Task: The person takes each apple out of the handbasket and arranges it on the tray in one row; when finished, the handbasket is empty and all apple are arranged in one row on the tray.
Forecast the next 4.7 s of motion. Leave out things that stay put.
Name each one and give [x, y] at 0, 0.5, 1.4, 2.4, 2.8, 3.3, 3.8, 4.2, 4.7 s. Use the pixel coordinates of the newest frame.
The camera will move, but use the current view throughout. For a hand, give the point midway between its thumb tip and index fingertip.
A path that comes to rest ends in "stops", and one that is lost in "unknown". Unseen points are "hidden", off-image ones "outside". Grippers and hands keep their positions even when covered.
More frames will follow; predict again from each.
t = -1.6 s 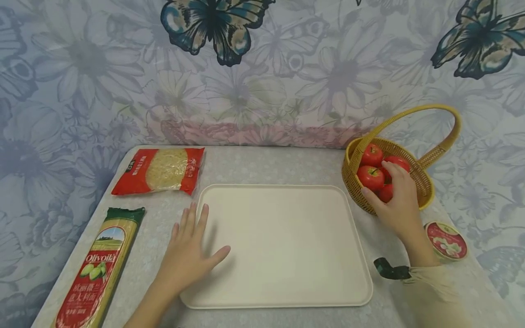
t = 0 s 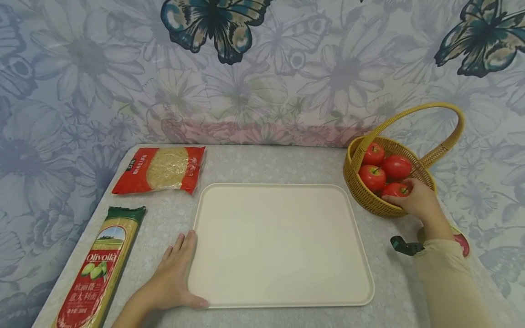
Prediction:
red apple: [396, 191] [394, 191] [402, 181] [313, 182] [263, 191] [228, 201] [215, 202] [207, 205] [205, 204]
right hand: [387, 189] [386, 190] [393, 176] [301, 178] [251, 189] [217, 200] [204, 202] [196, 204] [194, 202]

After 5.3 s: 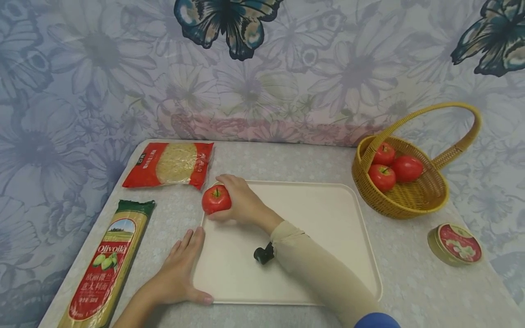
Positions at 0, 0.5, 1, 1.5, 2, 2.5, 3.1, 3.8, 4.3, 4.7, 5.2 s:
red apple: [381, 177] [381, 177] [381, 177] [381, 177] [381, 177] [382, 176] [382, 176] [384, 175] [397, 170] [396, 164] [344, 174]
right hand: [207, 197] [248, 179] [326, 168] [383, 161] [384, 166] [377, 169] [373, 172] [374, 171] [389, 164] [388, 156] [333, 171]

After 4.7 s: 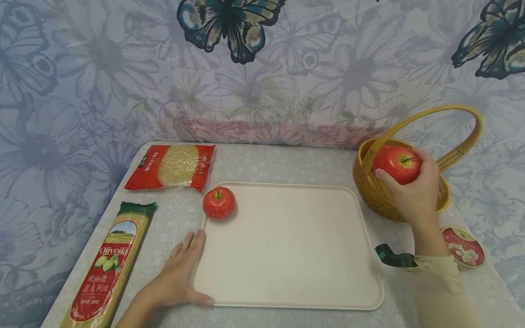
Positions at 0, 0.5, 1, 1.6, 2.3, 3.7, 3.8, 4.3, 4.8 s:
red apple: [397, 166] [345, 176] [295, 193] [268, 201] [261, 201] stops
right hand: [389, 158] [334, 173] [285, 191] [257, 200] [251, 199] [251, 197] [254, 196] [295, 188] [363, 180]

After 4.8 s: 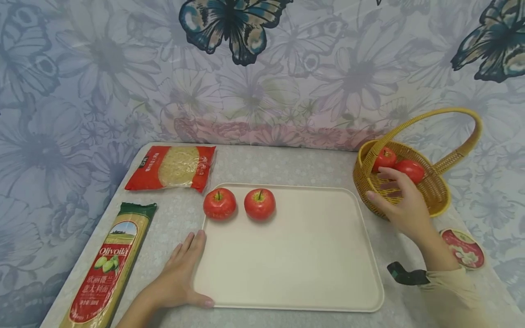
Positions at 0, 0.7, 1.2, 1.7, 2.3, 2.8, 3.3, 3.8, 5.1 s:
red apple: [385, 159] [385, 159] [385, 159] [383, 158] [381, 157] [379, 161] [378, 168] [379, 174] [355, 185]
right hand: [364, 182] [387, 152] [375, 150] [377, 149] [369, 159] [366, 164] [365, 170] [369, 177] [342, 186]

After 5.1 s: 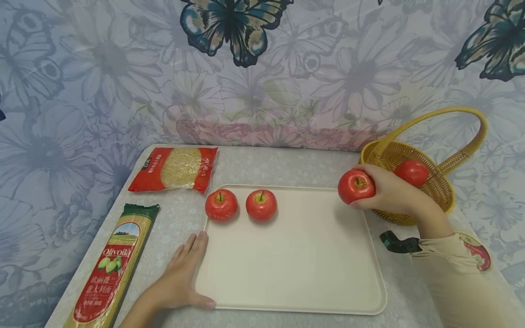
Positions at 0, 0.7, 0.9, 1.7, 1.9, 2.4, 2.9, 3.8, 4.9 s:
red apple: [356, 187] [312, 202] [308, 204] stops
right hand: [344, 187] [302, 201] [298, 202] [293, 203] [292, 203] [294, 203] [293, 204] [309, 197] [388, 159]

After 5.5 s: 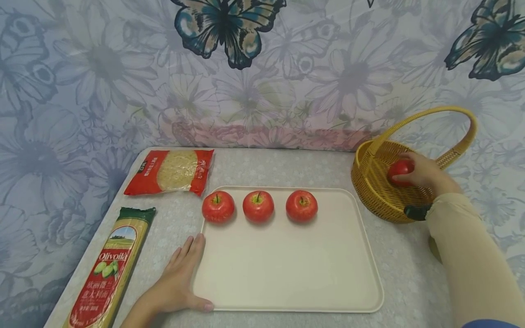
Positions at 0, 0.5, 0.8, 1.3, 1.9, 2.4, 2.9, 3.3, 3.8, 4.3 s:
red apple: [401, 172] [403, 176] [403, 177] [398, 180] [403, 176] [402, 174] [369, 185] [354, 194] [349, 200] [346, 207]
right hand: [389, 166] [397, 172] [395, 175] [391, 181] [393, 177] [388, 172] [359, 186] [345, 194] [339, 201] [334, 204]

